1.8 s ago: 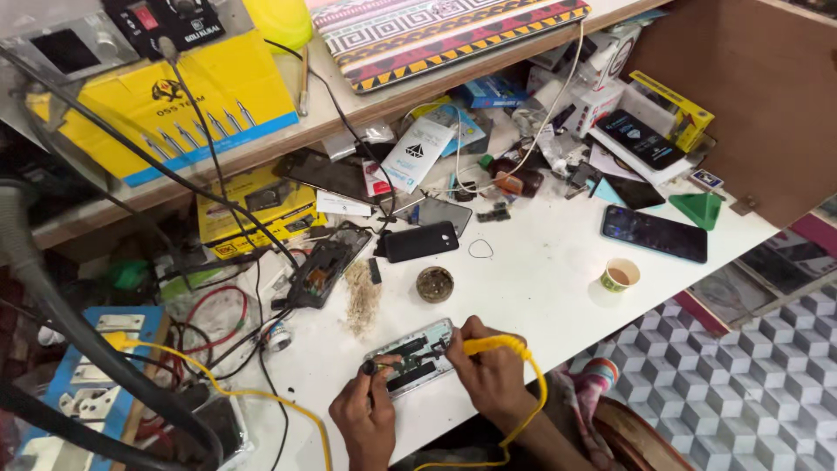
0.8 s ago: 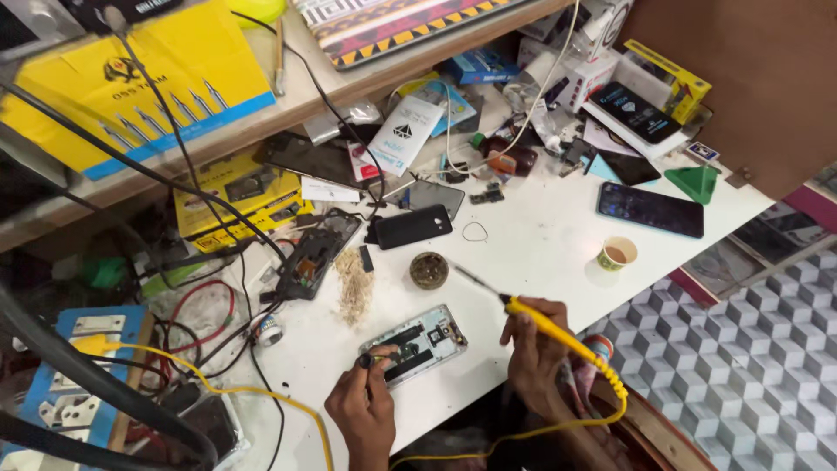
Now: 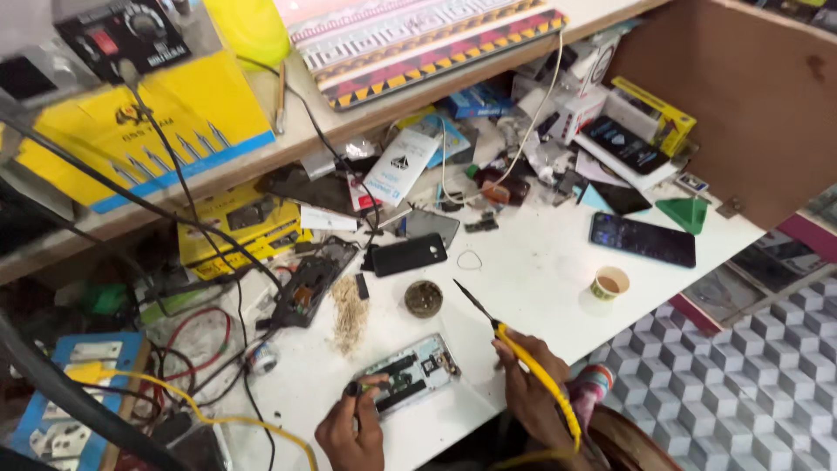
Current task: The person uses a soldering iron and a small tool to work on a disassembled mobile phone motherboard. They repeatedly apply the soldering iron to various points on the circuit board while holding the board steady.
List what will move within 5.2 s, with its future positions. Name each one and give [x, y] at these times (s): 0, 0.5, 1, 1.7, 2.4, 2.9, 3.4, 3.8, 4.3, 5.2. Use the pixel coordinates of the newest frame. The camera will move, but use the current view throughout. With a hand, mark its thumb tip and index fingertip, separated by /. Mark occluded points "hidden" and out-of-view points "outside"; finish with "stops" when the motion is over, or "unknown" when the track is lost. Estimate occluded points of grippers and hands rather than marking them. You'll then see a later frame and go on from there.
yellow soldering iron: [510, 341] [514, 332] [514, 328] [480, 315] [495, 318] [507, 319] [502, 334] [481, 342] [492, 330] [510, 349]
right hand: [500, 343]/[509, 331] [508, 329]/[514, 324] [510, 330]/[516, 321] [482, 320]/[482, 319] [487, 317]/[488, 310] [513, 316]/[509, 312] [495, 328]/[502, 323] [467, 348]/[483, 332] [477, 337]/[490, 319] [501, 352]/[508, 336]

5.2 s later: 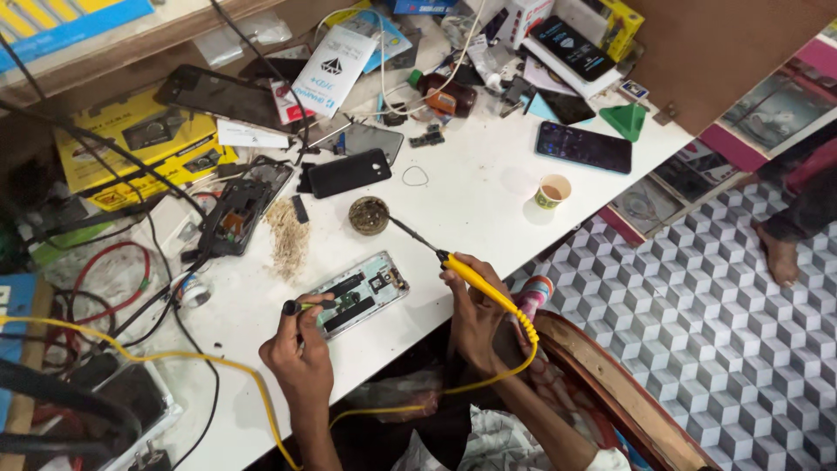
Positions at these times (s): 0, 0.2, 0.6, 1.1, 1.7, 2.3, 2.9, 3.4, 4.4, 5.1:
yellow soldering iron: [458, 267] [467, 271] [465, 276] [481, 275] [558, 245] [496, 274] [472, 255] [460, 265] [447, 273] [419, 274]
small screwdriver with black cap: [299, 307] [302, 307] [303, 307] [304, 307] [308, 311] [299, 311] [313, 314] [317, 311] stops
right hand: [449, 271]/[456, 255] [460, 277]/[467, 261] [456, 284]/[468, 265] [471, 279]/[486, 264] [548, 252]/[569, 239] [483, 280]/[508, 258] [474, 254]/[471, 244] [473, 250]/[463, 256] [451, 253]/[448, 265] [417, 253]/[424, 262]

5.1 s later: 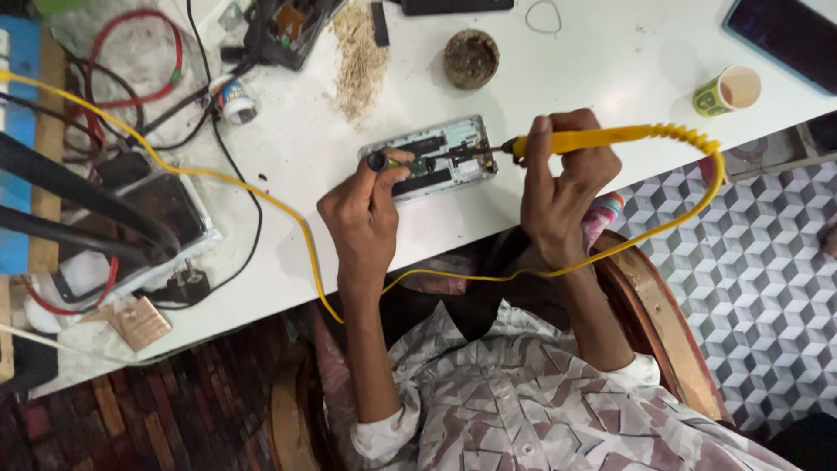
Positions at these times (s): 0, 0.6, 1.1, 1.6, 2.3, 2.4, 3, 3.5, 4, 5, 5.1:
yellow soldering iron: [532, 145] [520, 117] [606, 106] [575, 89] [585, 68] [587, 78] [580, 122] [565, 139] [541, 162] stops
right hand: [543, 116]/[544, 130] [487, 104]/[502, 108] [617, 91]/[620, 97] [567, 75]/[575, 77] [572, 74]/[591, 58] [573, 84]/[593, 67] [578, 122]/[580, 106] [580, 121]/[572, 128] [549, 146]/[548, 154] stops

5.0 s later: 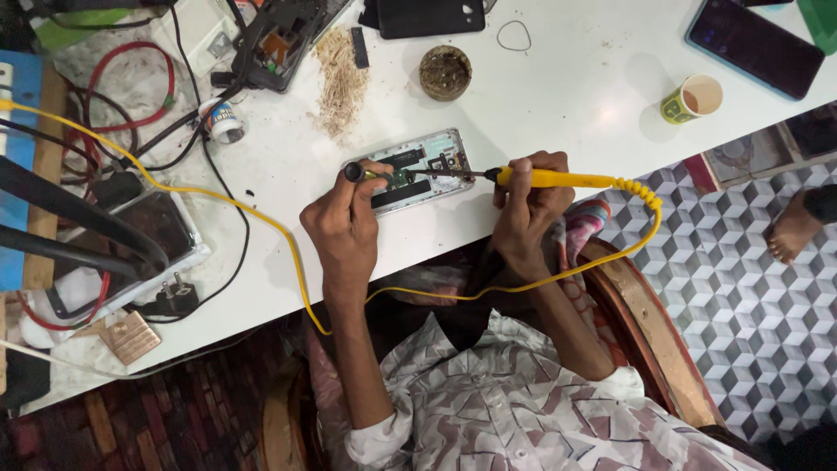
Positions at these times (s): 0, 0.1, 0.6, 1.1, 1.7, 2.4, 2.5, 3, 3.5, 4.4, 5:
yellow soldering iron: [513, 177] [513, 178] [506, 172] [493, 196] [487, 179] [477, 201] [483, 191] [527, 154] [526, 127] stops
small screwdriver with black cap: [364, 173] [365, 174] [368, 166] [355, 161] [355, 163] [341, 168] [348, 162] [353, 164] [343, 166] [348, 155] [349, 152]
left hand: [366, 171]/[374, 164] [366, 174]/[374, 164] [365, 185]/[376, 175] [359, 166]/[372, 153] [353, 172]/[366, 161] [344, 170]/[356, 157] [351, 171]/[364, 160] [353, 170]/[365, 155] [351, 168]/[361, 163] [350, 161]/[359, 148] [352, 158]/[360, 147]
right hand: [524, 159]/[521, 168] [520, 161]/[518, 170] [499, 169]/[499, 171] [465, 176]/[483, 187] [452, 166]/[456, 164] [454, 170]/[454, 165] [461, 168]/[466, 171] [528, 140]/[529, 146] [532, 118]/[535, 118] [534, 118]/[532, 126] [526, 118]/[527, 123]

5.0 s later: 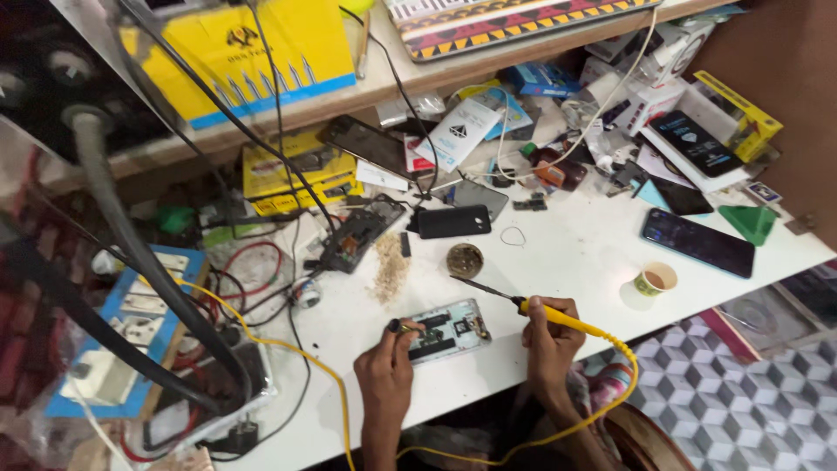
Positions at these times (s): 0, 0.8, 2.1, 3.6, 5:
yellow soldering iron: [539, 309] [541, 303] [523, 287] [533, 344] [526, 351]
small screwdriver with black cap: [402, 327] [409, 331] [408, 343] stops
right hand: [533, 299]/[536, 303] [536, 299]/[539, 300] [509, 282]/[519, 281] [543, 334]/[536, 338] [536, 337]/[528, 344]

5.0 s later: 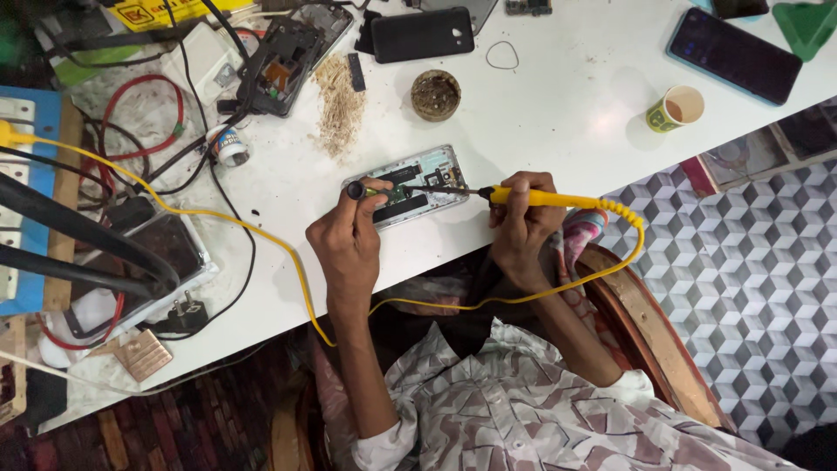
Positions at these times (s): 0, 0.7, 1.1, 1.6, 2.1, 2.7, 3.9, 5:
yellow soldering iron: [507, 196] [511, 198] [524, 186] [535, 170] [519, 183] [511, 178] [509, 182] [505, 182]
right hand: [522, 180]/[510, 188] [520, 188]/[512, 190] [542, 180]/[526, 179] [546, 164]/[536, 167] [533, 166]/[523, 176] [524, 164]/[512, 174] [523, 164]/[509, 175] [510, 169]/[500, 182]

